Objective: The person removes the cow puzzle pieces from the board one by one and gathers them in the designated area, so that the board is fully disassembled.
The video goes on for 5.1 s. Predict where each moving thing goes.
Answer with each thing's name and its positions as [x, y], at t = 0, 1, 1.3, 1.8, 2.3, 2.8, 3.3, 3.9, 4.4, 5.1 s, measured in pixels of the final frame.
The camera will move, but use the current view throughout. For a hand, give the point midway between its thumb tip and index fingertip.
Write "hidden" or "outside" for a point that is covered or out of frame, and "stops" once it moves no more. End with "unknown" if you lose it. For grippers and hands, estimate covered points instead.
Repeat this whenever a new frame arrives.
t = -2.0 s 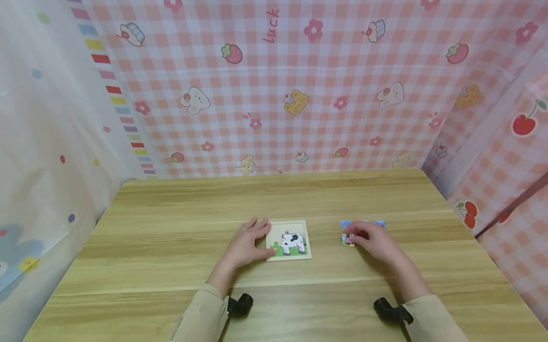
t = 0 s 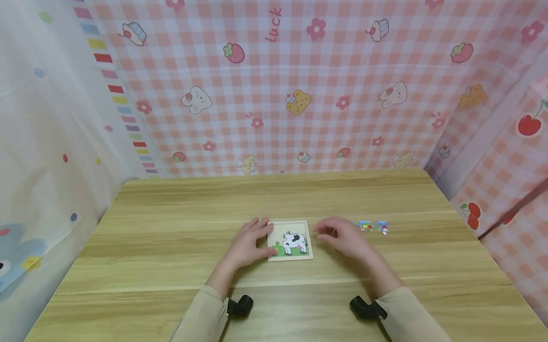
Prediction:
white cow body puzzle piece: [289, 239] [289, 239] [289, 239] [289, 239] [289, 239] [289, 239] [289, 237] [289, 236] [299, 236] [344, 237]
left hand: [274, 234] [279, 253] stops
right hand: [313, 231] [293, 229] [288, 229] [284, 233] [284, 235] [284, 235] [283, 234] [283, 231] [296, 228] [339, 228]

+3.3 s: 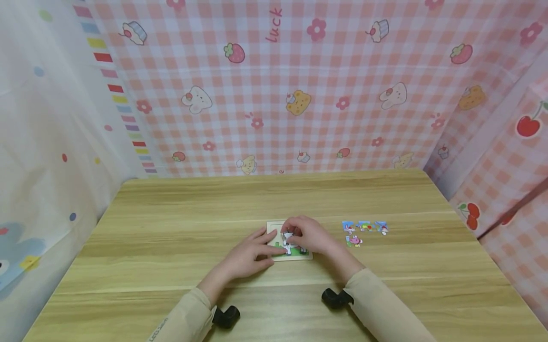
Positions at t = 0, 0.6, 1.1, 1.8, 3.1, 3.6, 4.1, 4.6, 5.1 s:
white cow body puzzle piece: [289, 237] [289, 236] [298, 236] [344, 237] [374, 243] stops
right hand: [283, 234] [283, 231] [296, 228] [338, 228] [367, 233] [366, 233] [366, 232] [350, 229] [319, 230]

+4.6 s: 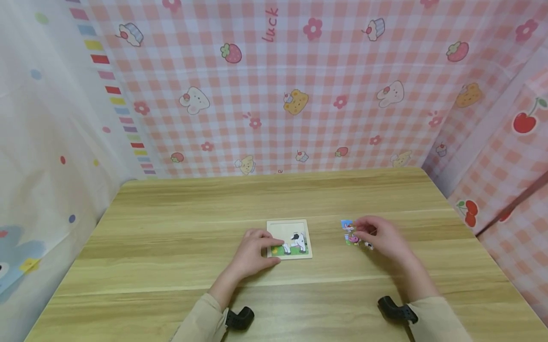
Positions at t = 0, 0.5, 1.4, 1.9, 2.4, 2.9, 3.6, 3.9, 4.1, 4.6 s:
black-spotted cow rump puzzle piece: [299, 237] [299, 237] [299, 238] [299, 238] [299, 237] [299, 235] [299, 236] [300, 235] [307, 233] [341, 233]
right hand: [348, 228] [318, 229] [295, 233] [294, 234] [294, 233] [294, 233] [294, 232] [297, 230] [302, 228] [335, 227]

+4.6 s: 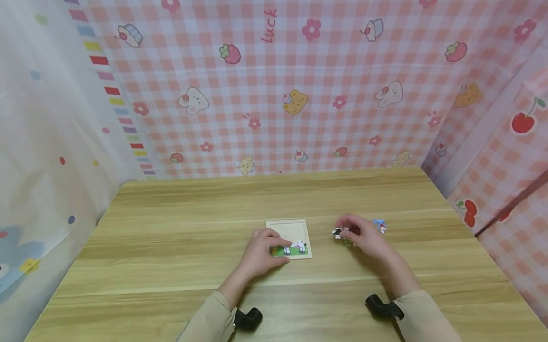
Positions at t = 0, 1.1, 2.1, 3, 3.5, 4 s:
black-spotted cow rump puzzle piece: [340, 233] [385, 238] stops
left hand: [288, 249] [288, 248] [288, 249] [286, 244] [273, 237] [271, 240]
right hand: [334, 227] [377, 232] [377, 233] [343, 232] [310, 236] [285, 239]

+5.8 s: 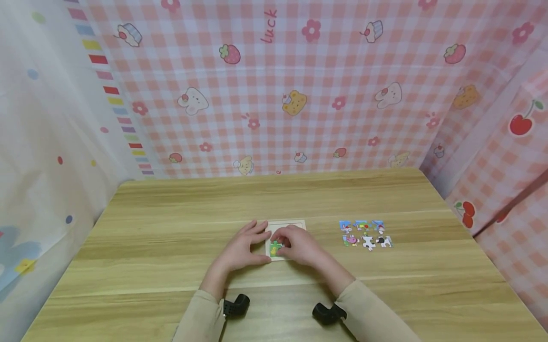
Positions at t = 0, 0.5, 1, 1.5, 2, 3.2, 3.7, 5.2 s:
green grass puzzle piece with yellow flower: [276, 249] [276, 249] [281, 249] [310, 251] [343, 253] [354, 256] stops
left hand: [270, 241] [269, 241] [270, 241] [270, 242] [270, 241] [270, 241] [270, 242] [281, 242]
right hand: [273, 244] [274, 242] [278, 240] [305, 242] [337, 244] [347, 247] [346, 244] [287, 243]

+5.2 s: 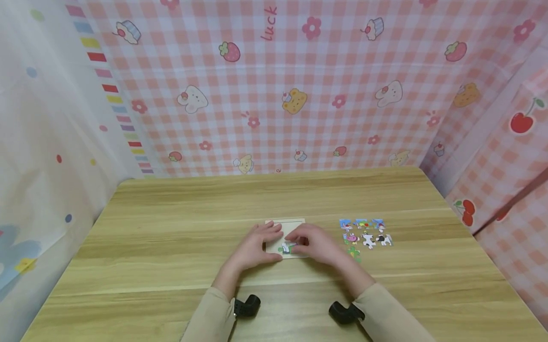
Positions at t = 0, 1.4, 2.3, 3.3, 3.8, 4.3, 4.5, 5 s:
cow front legs on grass puzzle piece: [286, 249] [286, 249] [287, 248] [333, 248] [363, 251] [369, 254] stops
right hand: [287, 241] [284, 244] [286, 242] [329, 241] [359, 243] [366, 247] stops

